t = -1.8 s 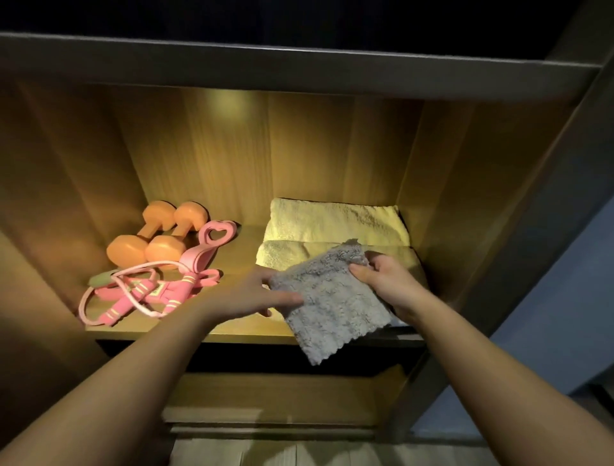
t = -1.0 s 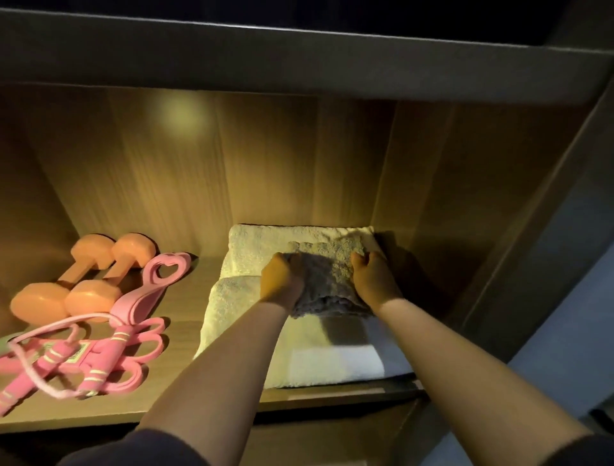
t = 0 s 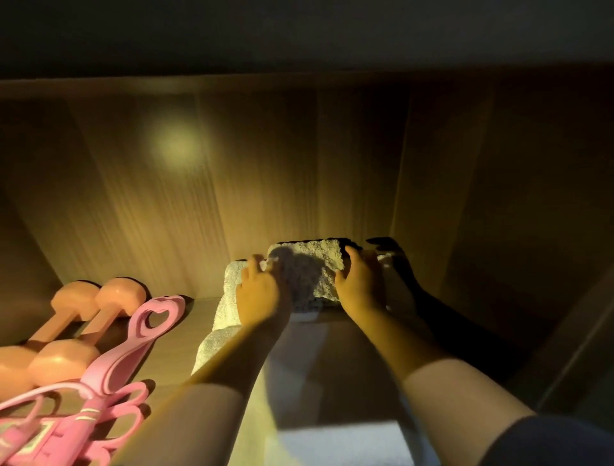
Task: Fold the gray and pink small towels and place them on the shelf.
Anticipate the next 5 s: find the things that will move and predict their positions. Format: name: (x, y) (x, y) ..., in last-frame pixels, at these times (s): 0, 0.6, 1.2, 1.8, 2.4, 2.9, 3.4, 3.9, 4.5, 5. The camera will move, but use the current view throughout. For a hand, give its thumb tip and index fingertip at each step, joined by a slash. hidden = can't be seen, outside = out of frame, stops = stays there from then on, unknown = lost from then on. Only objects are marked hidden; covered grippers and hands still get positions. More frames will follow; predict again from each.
small gray towel: (307, 275) (305, 274) (308, 291) stops
left hand: (280, 274)/(280, 259) (298, 289)/(284, 259) outside unknown
right hand: (339, 265)/(349, 243) (313, 286)/(323, 258) outside unknown

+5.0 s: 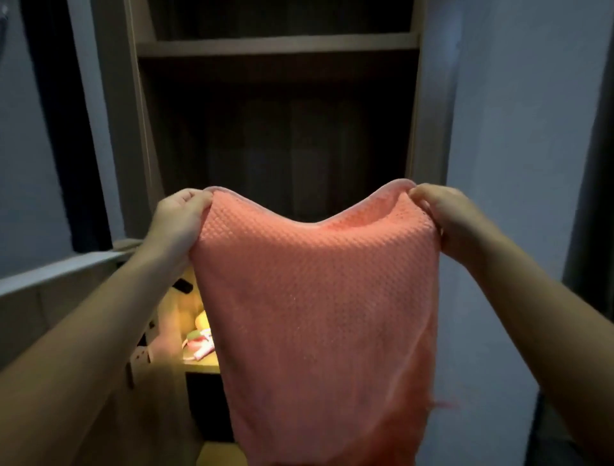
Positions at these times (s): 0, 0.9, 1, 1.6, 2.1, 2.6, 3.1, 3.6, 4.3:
small pink towel: (321, 336) outside outside outside outside (324, 463) (315, 398) (317, 411) (310, 407)
left hand: (207, 193)/(221, 201) outside outside outside (258, 436)/(263, 436) (250, 387)/(257, 383) (250, 366)/(254, 366) (248, 365)/(245, 368) (255, 361)/(247, 375)
right hand: (408, 202)/(397, 207) outside outside outside (384, 458)/(384, 463) (388, 386)/(385, 391) (389, 359)/(391, 360) (394, 360)/(398, 363) (397, 361)/(388, 365)

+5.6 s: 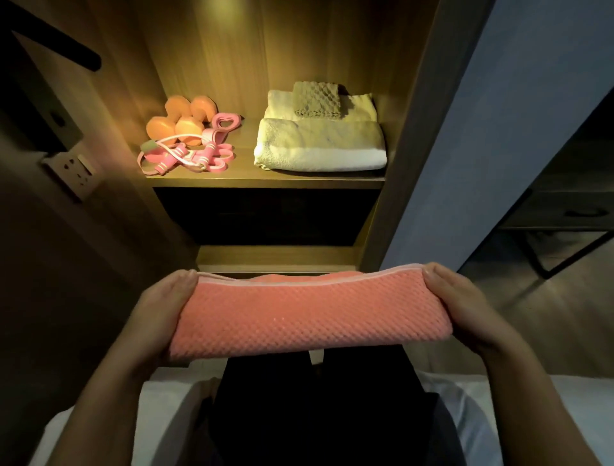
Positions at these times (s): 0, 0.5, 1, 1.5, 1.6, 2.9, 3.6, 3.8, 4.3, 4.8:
small pink towel: (312, 312) (311, 319) (309, 318) (311, 319) (310, 317) (307, 308) (289, 281) (294, 245) (330, 196) (329, 276)
left hand: (193, 270)/(218, 281) (219, 277)/(226, 283) (229, 285)/(233, 292) (241, 291)/(239, 292) (237, 293)/(231, 288) (234, 288)/(235, 298) (239, 238)/(246, 227) (259, 184)/(274, 173) (249, 137)/(255, 139) (243, 117)/(261, 133)
right hand: (421, 270)/(408, 284) (392, 258)/(385, 267) (379, 264)/(377, 273) (370, 271)/(371, 280) (369, 269)/(372, 273) (381, 270)/(392, 261) (283, 245)/(289, 200) (283, 187)/(271, 165) (349, 111)/(340, 115) (373, 129)/(367, 159)

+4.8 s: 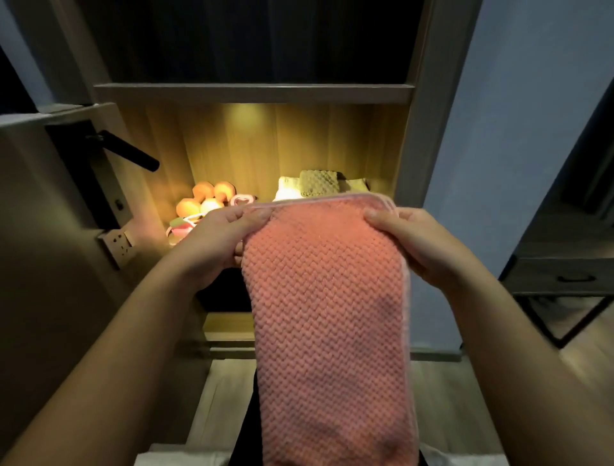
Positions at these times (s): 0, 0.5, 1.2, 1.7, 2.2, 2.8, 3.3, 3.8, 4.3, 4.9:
small pink towel: (331, 327) (326, 398) (323, 403) (324, 401) (323, 381) (324, 376) (323, 373) (312, 379) stops
left hand: (268, 207)/(279, 217) (292, 321)/(286, 306) (267, 445)/(294, 398) (288, 451)/(300, 404) (286, 399)/(302, 390) (285, 349)/(292, 367) (291, 343)/(285, 358) (285, 340)/(288, 329) (283, 339)/(281, 350) (302, 424)/(309, 367)
right hand: (359, 214)/(357, 234) (351, 312)/(348, 311) (363, 409)/(340, 383) (367, 457)/(346, 390) (352, 405)/(348, 393) (359, 350)/(351, 356) (351, 344)/(363, 308) (312, 344)/(313, 331) stops

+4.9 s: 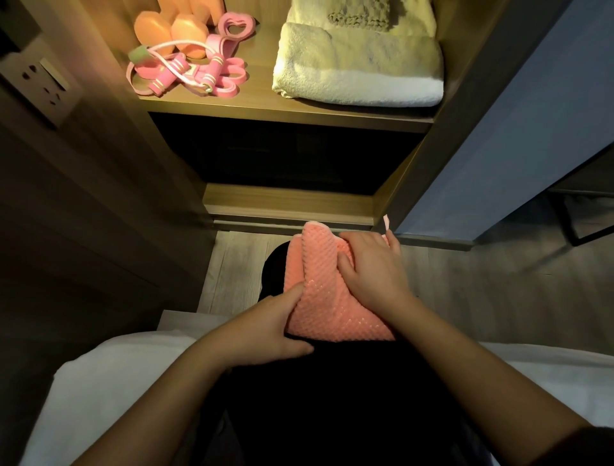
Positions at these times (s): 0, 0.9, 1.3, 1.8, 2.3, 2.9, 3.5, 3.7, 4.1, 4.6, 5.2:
small pink towel: (328, 290) (326, 288) (348, 284) (350, 282) (353, 282) (352, 283) (337, 284) (345, 289) (319, 267) (336, 263) (346, 249)
left hand: (319, 347)/(331, 284) (284, 277)/(287, 268) (331, 272)/(307, 233) (324, 266)/(300, 230) (324, 266)/(301, 230) (324, 267)/(301, 230) (335, 306)/(311, 251) (333, 344)/(316, 259) (263, 258)/(248, 235) (285, 202)/(297, 219) (308, 211)/(312, 224)
right hand: (338, 246)/(336, 234) (340, 248)/(337, 235) (385, 242)/(379, 225) (420, 273)/(414, 296) (413, 288)/(400, 319) (402, 307)/(414, 332) (350, 284)/(352, 243) (332, 252)/(338, 224) (322, 235)/(321, 222) (367, 195)/(354, 204) (394, 197)/(384, 209)

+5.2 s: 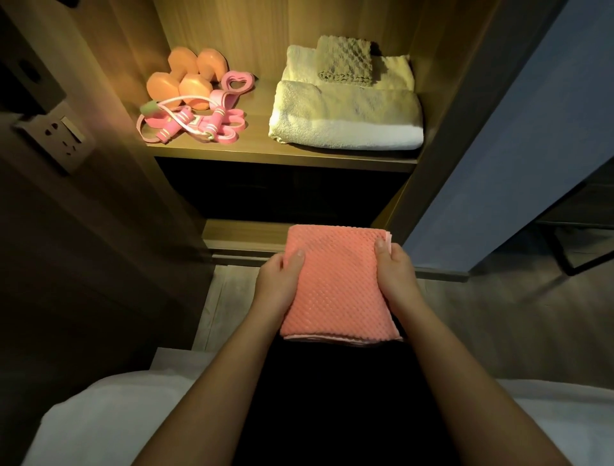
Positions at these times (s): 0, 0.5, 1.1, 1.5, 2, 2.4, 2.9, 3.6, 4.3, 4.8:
small pink towel: (338, 283) (326, 268) (337, 167) (368, 107) (375, 103) (379, 99) (378, 98) (359, 95) (370, 97) (375, 104)
left hand: (300, 248)/(304, 260) (298, 253)/(283, 249) (297, 147)/(298, 155) (339, 93)/(335, 96) (355, 92)/(354, 94) (357, 90)/(349, 78) (360, 87)/(348, 73) (371, 51)/(375, 53) (368, 57)/(366, 61) (367, 66)/(359, 72)
right hand: (381, 233)/(373, 245) (359, 245)/(362, 248) (378, 156)/(375, 153) (405, 103)/(407, 96) (408, 95)/(412, 86) (408, 96)/(418, 63) (396, 101)/(409, 77) (372, 51)/(376, 51) (384, 73)/(390, 82) (414, 87)/(430, 67)

